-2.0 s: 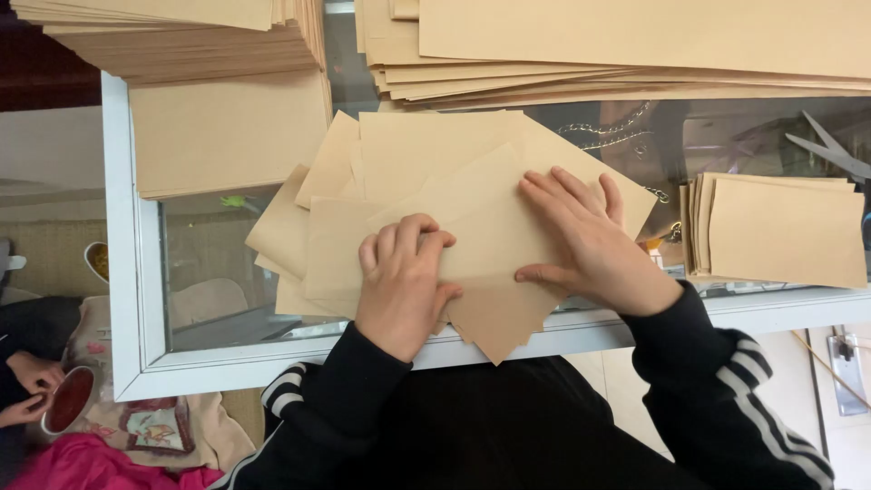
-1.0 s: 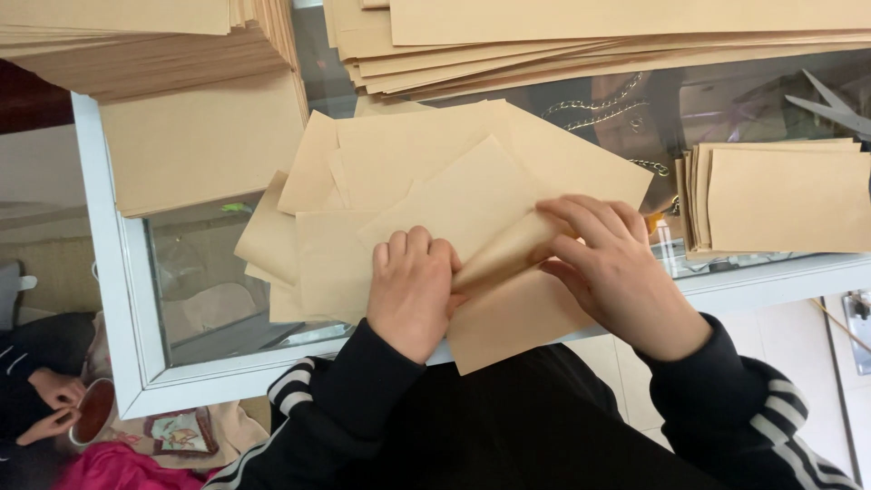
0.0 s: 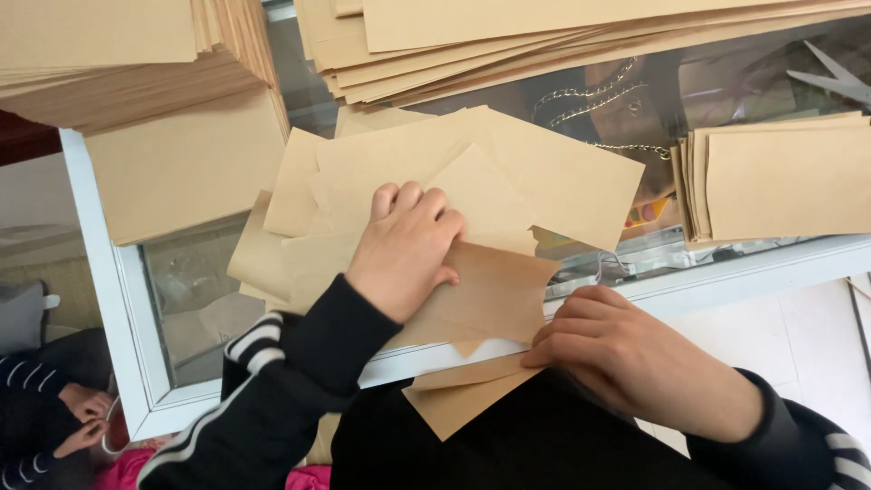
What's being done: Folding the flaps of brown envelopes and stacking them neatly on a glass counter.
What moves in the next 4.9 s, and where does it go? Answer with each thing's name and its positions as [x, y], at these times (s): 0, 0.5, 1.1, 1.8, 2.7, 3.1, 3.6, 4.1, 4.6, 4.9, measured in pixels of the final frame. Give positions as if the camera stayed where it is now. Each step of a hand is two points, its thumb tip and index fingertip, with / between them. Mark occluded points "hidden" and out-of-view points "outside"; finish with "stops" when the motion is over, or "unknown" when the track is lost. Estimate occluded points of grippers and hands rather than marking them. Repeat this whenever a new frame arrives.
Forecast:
small bunch of brown paper sheets: [483, 381] [473, 350] [478, 275] [506, 253] [815, 148] [825, 172] [778, 182] stops
small bunch of brown paper sheets: hidden hidden hidden [428, 239] [428, 239] [428, 239] [420, 249] [451, 289] [469, 268] [445, 256]
left hand: [455, 283]/[447, 246] [451, 292]/[436, 259] [396, 365]/[422, 224] [447, 289]/[432, 264] [366, 255]/[363, 252] [337, 258]/[345, 258] [420, 307]/[363, 242] [450, 338]/[412, 288] [414, 295]/[357, 262] [402, 297]/[371, 277]
right hand: [546, 369]/[526, 366] [532, 354]/[513, 351] [553, 243]/[533, 258] [528, 260]/[578, 197] outside outside [551, 198]/[538, 171] [512, 224]/[510, 215] [535, 223]/[525, 226] [517, 228]/[513, 225]

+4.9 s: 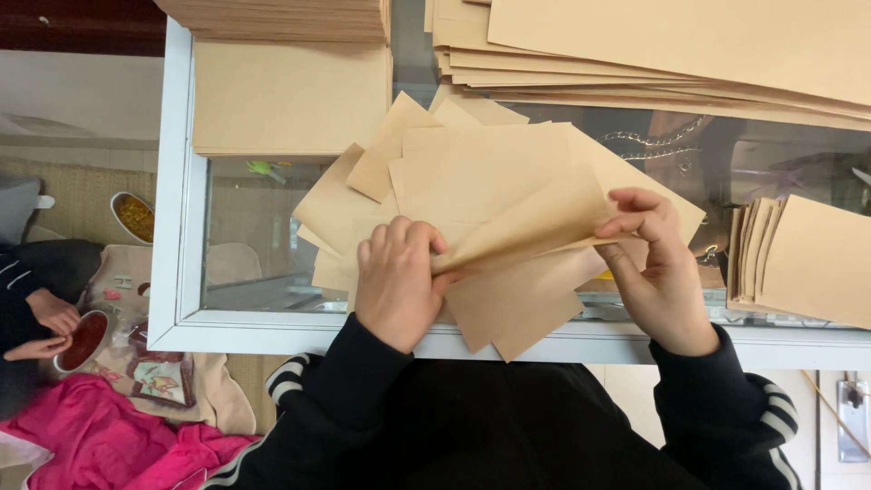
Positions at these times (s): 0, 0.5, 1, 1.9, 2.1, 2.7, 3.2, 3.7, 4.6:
small bunch of brown paper sheets: [538, 245] [564, 317] [532, 295] [555, 274] [558, 268] [550, 273] [536, 263] outside [843, 265]
left hand: [457, 279]/[438, 251] [445, 266]/[421, 217] [425, 244]/[411, 251] [482, 280]/[473, 272] [490, 284]/[485, 278] [485, 288]/[467, 250] [455, 267]/[474, 258] [480, 268]/[486, 263] [431, 210]/[405, 174]
right hand: [602, 239]/[601, 235] [639, 276]/[677, 206] [607, 279]/[612, 280] [624, 269]/[638, 276] [630, 273]/[642, 276] [607, 280]/[653, 224] [614, 267]/[608, 245] outside outside

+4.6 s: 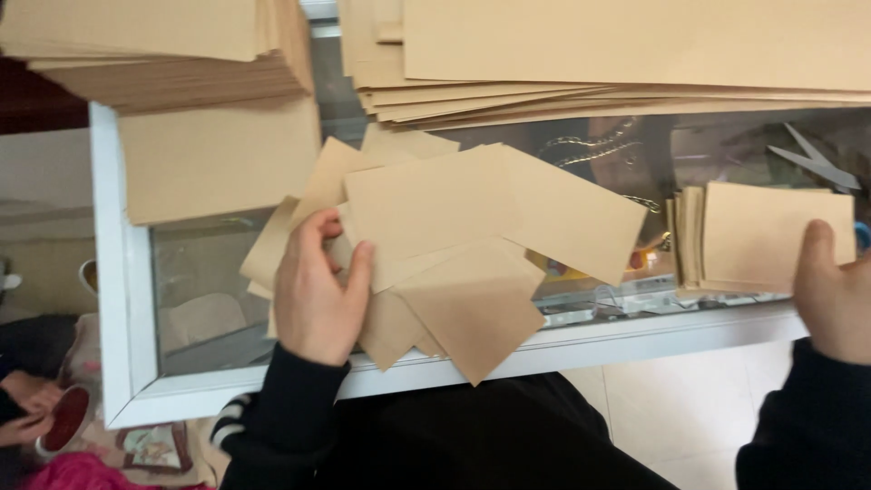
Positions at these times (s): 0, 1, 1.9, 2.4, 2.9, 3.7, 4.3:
small bunch of brown paper sheets: [776, 238] [750, 247] stops
small bunch of brown paper sheets: [429, 211] [531, 315] [376, 311] [371, 321] [365, 322] [324, 338] [347, 330]
left hand: [364, 247]/[334, 216] [402, 337]/[418, 346] [308, 333]/[309, 306] [313, 361]/[317, 334] [307, 374]/[294, 342] [252, 387]/[249, 358] [215, 361]/[255, 335]
right hand: [826, 220]/[844, 240] [582, 303]/[589, 268] [527, 335]/[528, 270] [543, 299]/[549, 288] [427, 302]/[422, 260] [480, 215]/[509, 181] [368, 332]/[371, 259]

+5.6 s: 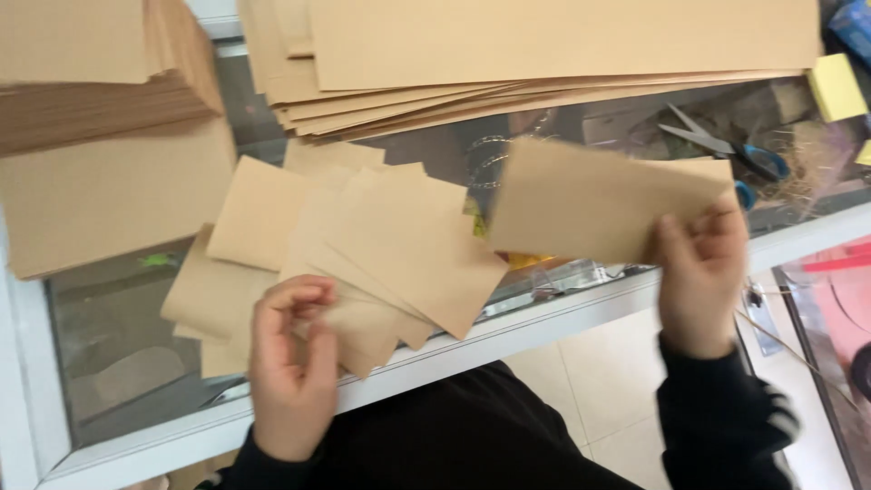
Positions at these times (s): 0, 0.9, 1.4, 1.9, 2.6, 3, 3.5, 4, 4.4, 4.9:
small bunch of brown paper sheets: [606, 201] [670, 197] stops
small bunch of brown paper sheets: [415, 248] [415, 248] [401, 247] [407, 254] [398, 293] [416, 255] [395, 261] [406, 246] [411, 246] [420, 250]
left hand: [315, 324]/[316, 294] [370, 248]/[318, 225] [383, 262]/[316, 213] [346, 261]/[344, 255] [380, 252]/[375, 200] [371, 239]/[378, 224] [348, 322]/[355, 226] [356, 271]/[303, 208] [338, 260]/[334, 232] [353, 251]/[349, 244]
right hand: [660, 221]/[694, 187] [558, 232]/[566, 201] [441, 293]/[460, 227] [441, 282]/[448, 253] [448, 276]/[432, 274] [441, 274]/[439, 263] [463, 241]/[459, 253] [452, 269]/[498, 189] [469, 241]/[472, 212] [498, 231]/[490, 212]

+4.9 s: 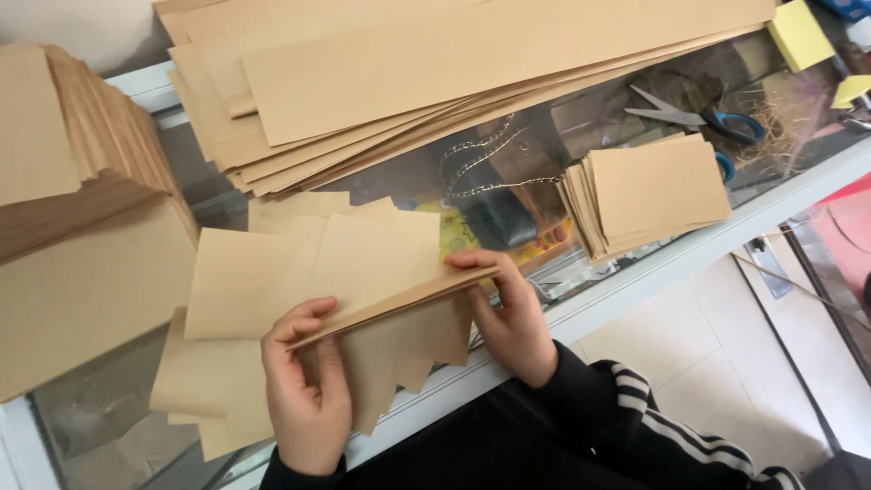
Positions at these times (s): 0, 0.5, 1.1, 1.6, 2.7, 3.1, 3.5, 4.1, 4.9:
small bunch of brown paper sheets: [395, 309] [655, 159] [653, 187] stops
small bunch of brown paper sheets: hidden [358, 313] [358, 313] [368, 306] [383, 339] [441, 296] [383, 354] [418, 292] [409, 287]
left hand: [322, 335]/[317, 328] [307, 342]/[298, 320] [358, 345]/[283, 311] [348, 353]/[320, 330] [336, 370]/[323, 364] [313, 374]/[297, 344] [315, 377]/[304, 352] [314, 368]/[311, 360] [327, 344]/[305, 366]
right hand: [469, 278]/[459, 260] [718, 173]/[738, 142] [628, 176]/[640, 147] [381, 287]/[378, 203] [440, 253]/[444, 247] [494, 218]/[501, 217] [401, 280]/[407, 269] [503, 237]/[500, 247] [494, 295]/[482, 269]

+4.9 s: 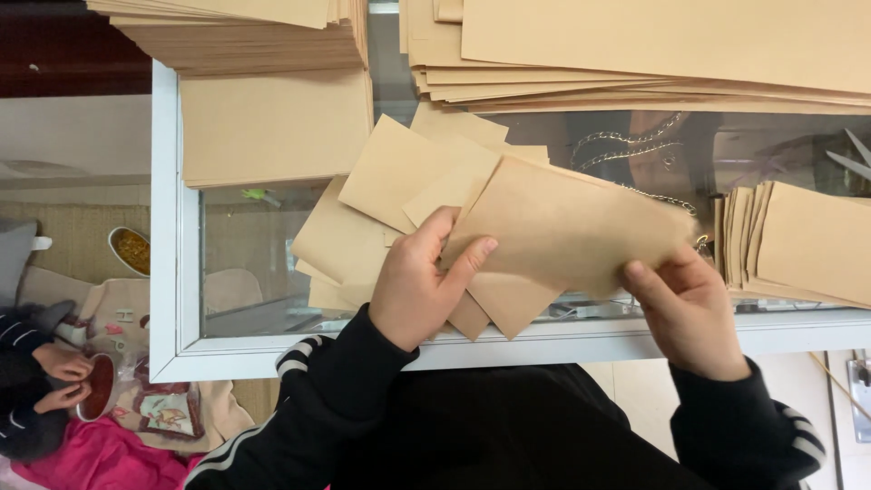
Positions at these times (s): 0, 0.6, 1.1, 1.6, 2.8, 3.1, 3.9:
small bunch of brown paper sheets: [565, 229] [610, 217] [586, 232] [546, 245] [855, 236] stops
small bunch of brown paper sheets: hidden hidden [460, 184] [460, 184] [471, 201] [487, 218] [562, 226]
left hand: [488, 242]/[458, 254] [460, 218]/[431, 210] [510, 280]/[496, 244] [464, 242]/[465, 230] [410, 206]/[377, 158] [412, 212]/[410, 186] [491, 199]/[428, 163]
right hand: [636, 273]/[633, 245] [667, 253]/[674, 234] [638, 242]/[653, 207] [600, 256]/[627, 212] outside [744, 215]/[774, 181] [616, 238]/[616, 237]

